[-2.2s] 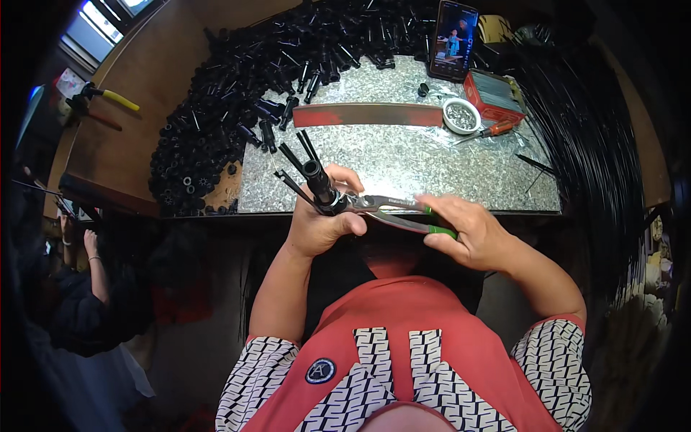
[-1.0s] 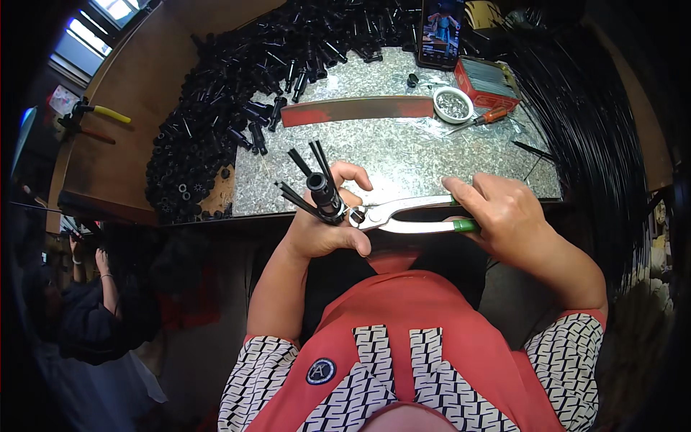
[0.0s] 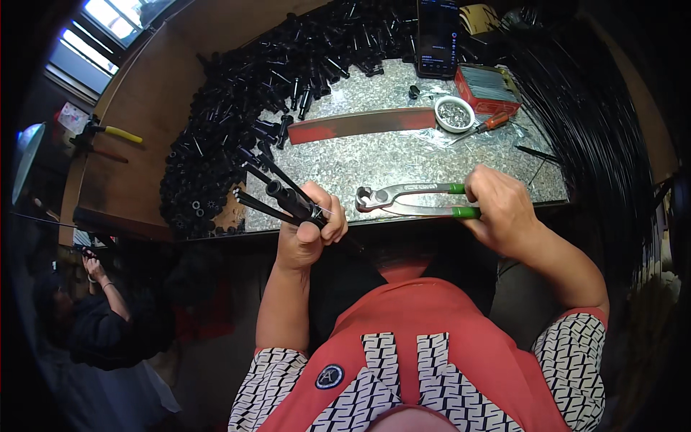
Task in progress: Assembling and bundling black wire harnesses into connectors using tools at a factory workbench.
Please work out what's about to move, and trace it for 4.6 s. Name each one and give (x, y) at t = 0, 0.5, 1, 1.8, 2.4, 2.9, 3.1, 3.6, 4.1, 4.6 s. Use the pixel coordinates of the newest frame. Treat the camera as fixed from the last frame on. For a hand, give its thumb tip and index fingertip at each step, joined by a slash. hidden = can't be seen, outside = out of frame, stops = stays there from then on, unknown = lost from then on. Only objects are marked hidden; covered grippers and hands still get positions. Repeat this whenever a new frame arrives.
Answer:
green-handled steel pincers: (416, 200) (420, 181) (421, 179) (395, 203) (394, 235) (424, 267) (410, 236) (421, 266) (417, 265) (424, 255)
bundle of black ribs with tubular connector: (292, 203) (293, 201) (300, 207) (303, 198) (305, 222) (334, 243) (327, 230) (330, 240) (323, 240) (342, 235)
left hand: (299, 238)/(324, 212) (311, 237)/(327, 213) (340, 252)/(331, 217) (353, 227)/(343, 189) (347, 254)/(342, 198) (368, 284)/(377, 231) (374, 264)/(365, 213) (366, 287)/(374, 230) (360, 288)/(371, 232) (381, 285)/(387, 233)
right hand: (456, 215)/(473, 194) (458, 187)/(482, 165) (461, 176)/(485, 151) (442, 211)/(460, 193) (426, 269)/(451, 241) (469, 317)/(450, 293) (451, 253)/(451, 216) (455, 316)/(451, 291) (457, 307)/(461, 282) (469, 297)/(461, 275)

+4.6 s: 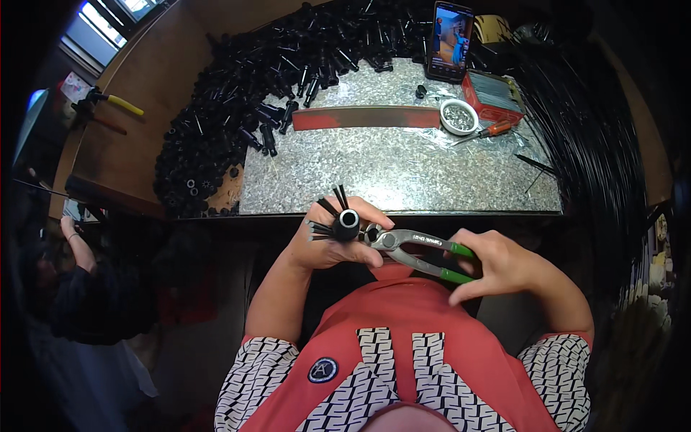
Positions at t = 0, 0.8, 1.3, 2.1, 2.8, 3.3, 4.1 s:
green-handled steel pincers: (419, 252) (424, 227) (416, 231) (439, 96) (427, 87) (446, 117) (389, 208)
bundle of black ribs with tubular connector: (341, 222) (366, 205) (355, 201) (322, 210) (322, 214) (368, 224) (345, 216)
left hand: (377, 276)/(385, 224) (391, 262)/(388, 212) (388, 259)/(383, 212) (367, 249)/(355, 196) (366, 251)/(355, 196) (404, 269)/(387, 181) (388, 258)/(367, 180)
right hand: (460, 296)/(453, 274) (474, 242)/(443, 200) (439, 260)/(430, 238) (474, 121)/(474, 117) (465, 109)/(466, 106) (407, 169)/(404, 172) (375, 228)/(372, 213)

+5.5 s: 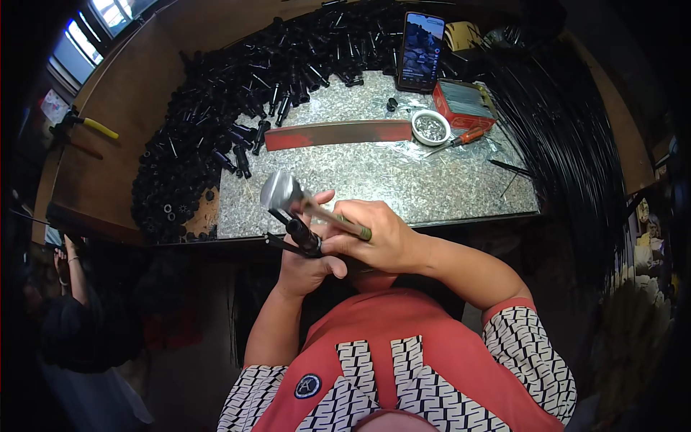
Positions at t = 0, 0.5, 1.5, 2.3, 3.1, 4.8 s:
green-handled steel pincers: (315, 210) (354, 236) (359, 243) (377, 248) (357, 232) (452, 176)
bundle of black ribs with tubular connector: (299, 235) (271, 234) (290, 236) (296, 237) (273, 227) (348, 233)
left hand: (348, 274)/(321, 193) (307, 270)/(320, 212) (331, 276)/(336, 217) (340, 276)/(345, 228) (322, 224)/(308, 210) (334, 223)/(293, 138)
right hand: (332, 249)/(339, 230) (417, 243)/(383, 208) (409, 242)/(382, 215) (432, 250)/(400, 223) (395, 256)/(373, 212) (358, 279)/(372, 271)

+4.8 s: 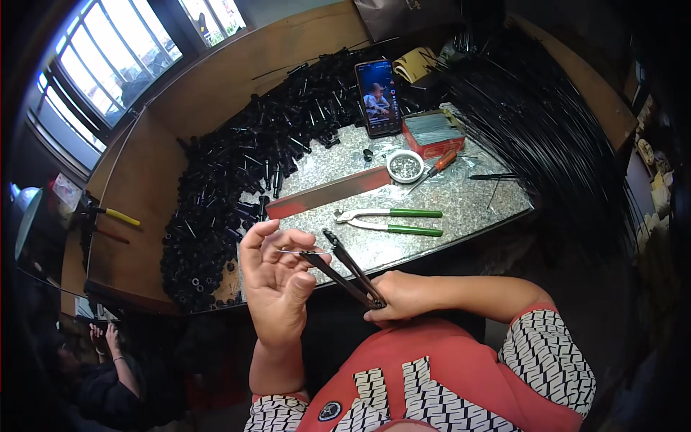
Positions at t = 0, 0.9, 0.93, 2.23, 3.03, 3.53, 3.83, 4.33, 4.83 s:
bundle of black ribs with tubular connector: (352, 279) (347, 279) (347, 279) (347, 244) (348, 251) (346, 253) (342, 251) stops
small round black plastic cap: hidden hidden hidden hidden (227, 226) (287, 200) (290, 200) (290, 204) (296, 203)
left hand: (309, 275)/(272, 218) (314, 257)/(304, 251) (313, 256)/(303, 251) (203, 251)/(204, 253) (234, 232)/(225, 216) (292, 215)/(279, 185) (297, 216)/(286, 187) (297, 220)/(288, 193) (294, 212)/(292, 190)
right hand: (368, 316)/(382, 307) (333, 269)/(354, 255) (333, 270)/(354, 255) (337, 244)/(339, 227) (330, 231)/(340, 223) (333, 230)/(332, 221) (329, 226)/(328, 219) (322, 233)/(324, 223) (318, 227)/(323, 230)

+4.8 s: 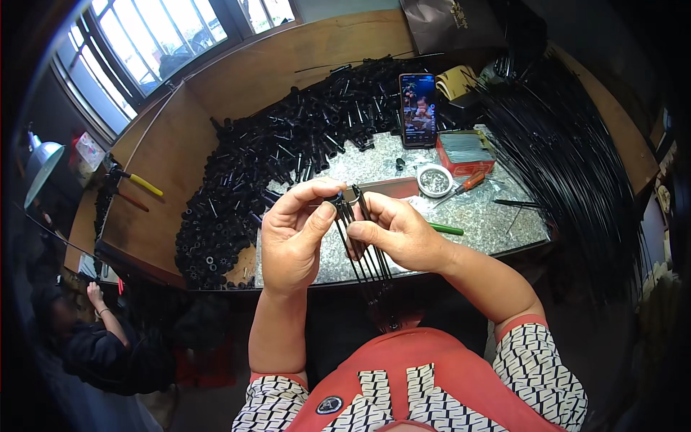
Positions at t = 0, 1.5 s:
left hand: (331, 208)/(333, 187) (334, 220)/(314, 183)

